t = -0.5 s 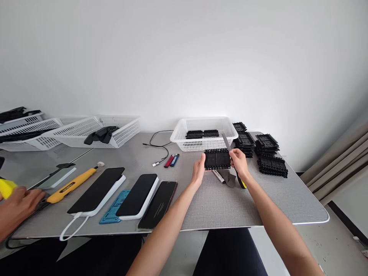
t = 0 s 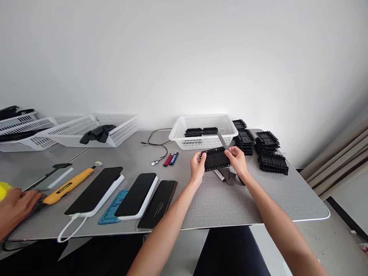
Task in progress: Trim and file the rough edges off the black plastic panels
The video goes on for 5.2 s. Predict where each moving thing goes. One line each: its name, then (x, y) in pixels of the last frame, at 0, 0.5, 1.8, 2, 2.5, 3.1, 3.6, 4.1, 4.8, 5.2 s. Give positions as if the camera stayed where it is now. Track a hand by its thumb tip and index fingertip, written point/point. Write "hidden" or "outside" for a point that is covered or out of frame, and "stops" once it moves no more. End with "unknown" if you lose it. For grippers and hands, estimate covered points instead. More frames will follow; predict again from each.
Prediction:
left hand: (206, 153)/(205, 153) (209, 154)/(208, 154) (215, 159)/(213, 158) (213, 158)/(211, 156) (211, 157)/(209, 155) stops
right hand: (225, 151)/(229, 153) (226, 149)/(233, 153) (218, 159)/(223, 162) (222, 155)/(227, 159) (222, 155)/(228, 160) (225, 153)/(231, 158) (224, 153)/(230, 158) (225, 153)/(231, 158) stops

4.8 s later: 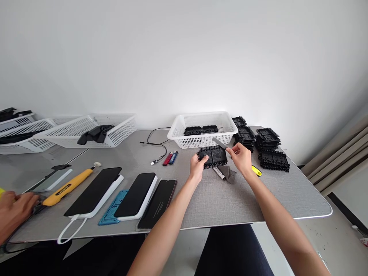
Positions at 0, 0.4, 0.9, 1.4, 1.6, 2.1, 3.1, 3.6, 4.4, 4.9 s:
black plastic panel: (212, 156) (212, 156) (213, 157) (218, 159) (218, 159) (213, 160) (218, 162) (217, 166) (210, 164) (210, 165)
metal file with yellow-black handle: (236, 156) (236, 156) (232, 158) (234, 154) (235, 154) (230, 157) (236, 159) (232, 159) (232, 157) (229, 162)
left hand: (210, 156)/(207, 155) (209, 156)/(206, 155) (210, 156)/(208, 154) (214, 158)/(212, 155) (215, 158)/(213, 155) (209, 153)/(205, 151) (215, 157)/(215, 153) (213, 159)/(214, 151) (204, 153)/(203, 151) (208, 157)/(207, 159)
right hand: (227, 149)/(232, 154) (227, 149)/(232, 154) (223, 152)/(228, 157) (223, 150)/(231, 147) (224, 151)/(231, 148) (222, 152)/(223, 152) (225, 151)/(226, 151) (222, 152)/(219, 150) (229, 146)/(223, 150) (222, 153)/(224, 155)

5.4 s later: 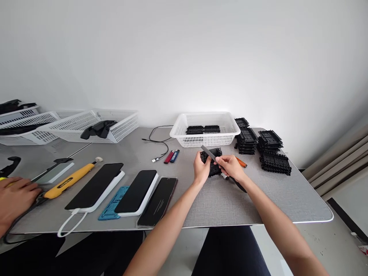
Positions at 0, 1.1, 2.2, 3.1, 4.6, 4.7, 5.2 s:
black plastic panel: (212, 163) (211, 160) (211, 162) (211, 157) (209, 151) stops
metal file with yellow-black handle: (223, 168) (226, 161) (232, 160) (236, 161) hidden (241, 154) (236, 153)
left hand: (211, 155)/(207, 154) (209, 154)/(204, 154) (208, 154)/(206, 149) (205, 152)/(197, 156) (206, 152)/(201, 149) stops
right hand: (216, 157)/(216, 165) (220, 154)/(222, 164) (225, 150)/(225, 160) (224, 151)/(227, 155) unknown

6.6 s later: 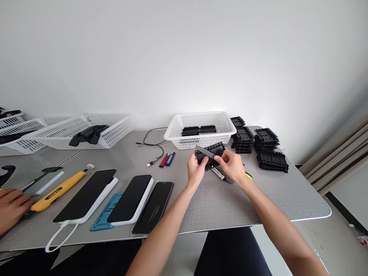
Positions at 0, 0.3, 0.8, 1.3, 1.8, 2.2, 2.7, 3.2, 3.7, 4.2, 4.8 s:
black plastic panel: (210, 156) (210, 156) (208, 155) (207, 154) (207, 154) (207, 155) (207, 155) (208, 155) (217, 161) (214, 163) (211, 161)
metal file with yellow-black handle: (224, 162) (229, 160) (227, 161) (231, 159) (228, 160) (229, 158) (232, 158) (230, 158) (234, 153) (231, 157) (235, 159)
left hand: (209, 156)/(204, 151) (208, 155)/(203, 151) (206, 155)/(201, 151) (204, 154)/(199, 150) (205, 154)/(200, 150) (205, 155)/(200, 150) (205, 155)/(200, 150) (205, 155)/(201, 151) (215, 160)/(211, 154) (212, 160)/(205, 156) (201, 153)/(200, 156)
right hand: (217, 156)/(225, 163) (220, 154)/(228, 162) (220, 154)/(228, 161) (223, 152)/(231, 160) (222, 152)/(230, 160) (222, 152)/(230, 159) (223, 151)/(231, 159) (224, 151)/(232, 159) (221, 152)/(231, 152) (222, 153)/(224, 154) (223, 152)/(224, 151)

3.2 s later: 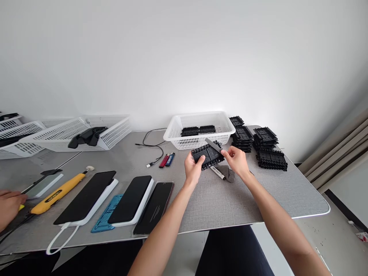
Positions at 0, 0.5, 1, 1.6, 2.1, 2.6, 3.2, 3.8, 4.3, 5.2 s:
black plastic panel: (208, 155) (216, 160) (213, 162) (211, 161) (216, 159) (206, 160) stops
metal file with yellow-black handle: (229, 158) (233, 153) (230, 156) (235, 158) (234, 157) (226, 161) (221, 164) (221, 162) stops
left hand: (205, 155)/(200, 151) (214, 159)/(210, 154) (211, 160)/(205, 156) (200, 153)/(200, 156) (211, 159)/(210, 153) (203, 154)/(201, 153) (205, 156)/(202, 159) stops
right hand: (223, 150)/(231, 158) (221, 151)/(230, 152) (221, 153)/(224, 154) (222, 151)/(223, 151) (223, 151)/(224, 148) (220, 151)/(220, 160) (215, 156)/(219, 166) stops

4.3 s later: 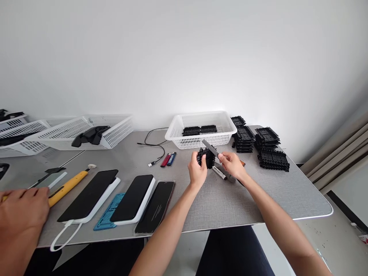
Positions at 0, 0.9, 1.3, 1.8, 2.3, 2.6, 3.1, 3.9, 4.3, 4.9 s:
black plastic panel: (206, 158) (206, 159) (206, 159) (206, 159) (213, 161) (212, 159) (208, 159) (215, 154) (213, 153) (208, 149)
metal file with yellow-black handle: (224, 163) (225, 162) (225, 160) (226, 159) (230, 158) (230, 159) (231, 166) (237, 157) (235, 156) (229, 164)
left hand: (204, 155)/(201, 158) (204, 155)/(201, 157) (204, 155)/(201, 156) (205, 155)/(202, 157) (211, 159)/(209, 160) (210, 159)/(207, 155) (203, 157)/(204, 155) (206, 152)/(207, 150) (205, 153)/(204, 151) (201, 151)/(200, 151)
right hand: (219, 154)/(223, 163) (218, 155)/(222, 164) (218, 155)/(223, 163) (220, 152)/(224, 161) (216, 155)/(226, 158) (220, 151)/(225, 157) (219, 151)/(217, 157) (225, 149)/(230, 152) (228, 146)/(229, 154) (218, 157)/(226, 166)

